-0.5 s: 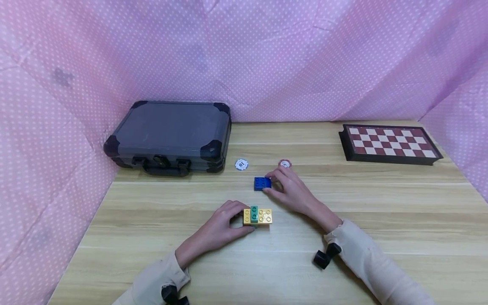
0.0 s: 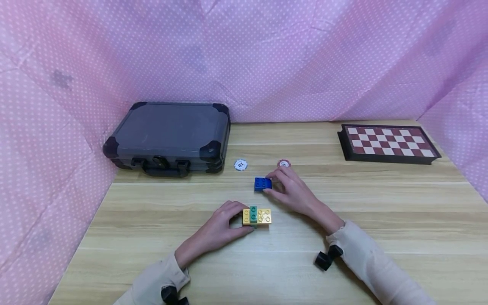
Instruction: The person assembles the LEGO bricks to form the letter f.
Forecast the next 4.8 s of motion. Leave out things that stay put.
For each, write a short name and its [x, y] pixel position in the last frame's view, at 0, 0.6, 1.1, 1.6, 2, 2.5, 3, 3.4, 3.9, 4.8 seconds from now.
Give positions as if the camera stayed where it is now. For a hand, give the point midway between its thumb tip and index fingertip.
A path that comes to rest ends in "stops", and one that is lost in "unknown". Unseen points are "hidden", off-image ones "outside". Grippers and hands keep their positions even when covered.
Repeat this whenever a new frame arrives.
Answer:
blue curved LEGO brick: [263, 184] [264, 184] [263, 190] [261, 198] [261, 204] [261, 208] stops
right hand: [265, 186] [265, 188] [266, 193] [264, 201] [263, 207] [260, 210] [259, 211] [259, 212] stops

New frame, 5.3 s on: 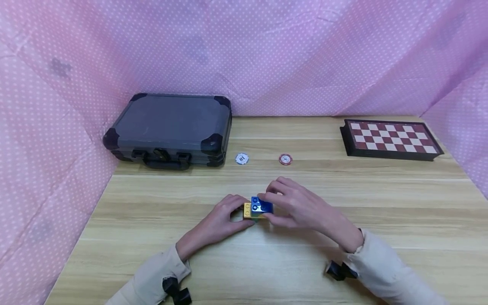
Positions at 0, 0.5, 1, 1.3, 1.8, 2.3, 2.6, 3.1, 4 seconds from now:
blue curved LEGO brick: [262, 205] [262, 205] [262, 205] [263, 205] [263, 203] [264, 189] [265, 184] [265, 179] [265, 179]
yellow and green LEGO assembly: [254, 215] [254, 216] [254, 216] [254, 216] [256, 215] [258, 204] [258, 199] [260, 194] [260, 193]
left hand: [252, 216] [252, 216] [252, 217] [252, 216] [245, 210] [247, 201] [247, 198] [250, 193] [250, 192]
right hand: [259, 210] [260, 209] [269, 213] [269, 214] [269, 214] [268, 205] [267, 201] [269, 194] [270, 193]

